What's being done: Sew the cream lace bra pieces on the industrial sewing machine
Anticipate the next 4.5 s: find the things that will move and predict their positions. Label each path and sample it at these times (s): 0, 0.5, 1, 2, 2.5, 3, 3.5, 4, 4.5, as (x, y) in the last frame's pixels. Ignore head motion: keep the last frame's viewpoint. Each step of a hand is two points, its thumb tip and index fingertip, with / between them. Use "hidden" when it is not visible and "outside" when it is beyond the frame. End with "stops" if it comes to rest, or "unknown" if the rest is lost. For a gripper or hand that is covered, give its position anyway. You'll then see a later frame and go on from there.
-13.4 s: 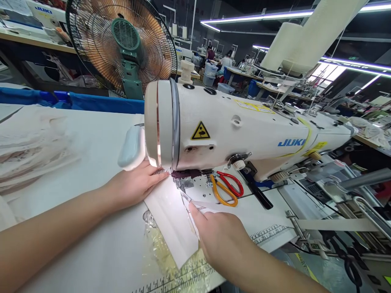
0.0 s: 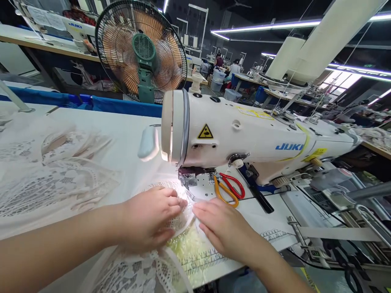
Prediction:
cream lace bra piece: (141, 248) (140, 226) (143, 223) (137, 222) (139, 224) (143, 215) (144, 210) (144, 208) (154, 211)
left hand: (169, 231)/(180, 221) (170, 207)/(178, 210) (173, 201)/(180, 204) (163, 189)/(174, 193) (165, 194)/(177, 193) (167, 183)/(177, 183) (163, 175)/(166, 181) (163, 181)/(156, 183) (158, 200)/(168, 194)
right hand: (203, 223)/(192, 220) (190, 240)/(183, 221) (180, 244)/(178, 211) (192, 223)/(181, 187) (188, 214)/(183, 190) (184, 215)/(184, 193) (191, 215)/(185, 199) (146, 258)/(151, 222) (179, 227)/(176, 228)

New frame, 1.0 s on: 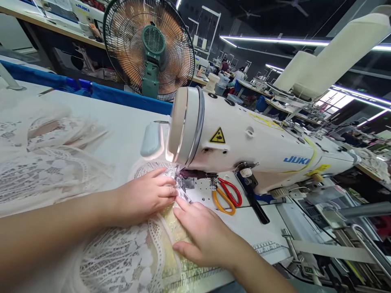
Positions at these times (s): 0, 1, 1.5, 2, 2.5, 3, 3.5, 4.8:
cream lace bra piece: (134, 226) (127, 224) (128, 226) (134, 216) (136, 211) (137, 210) (147, 213) (152, 214)
left hand: (169, 204)/(175, 207) (160, 190)/(170, 195) (161, 196)/(173, 195) (164, 184)/(174, 185) (161, 176)/(163, 182) (161, 182)/(152, 183) (152, 201)/(163, 195) (162, 190)/(162, 196)
right hand: (173, 252)/(173, 215) (186, 229)/(178, 189) (182, 219)/(179, 192) (178, 220)/(180, 195) (186, 221)/(181, 202) (134, 267)/(143, 225) (172, 233)/(169, 233) (182, 223)/(178, 220)

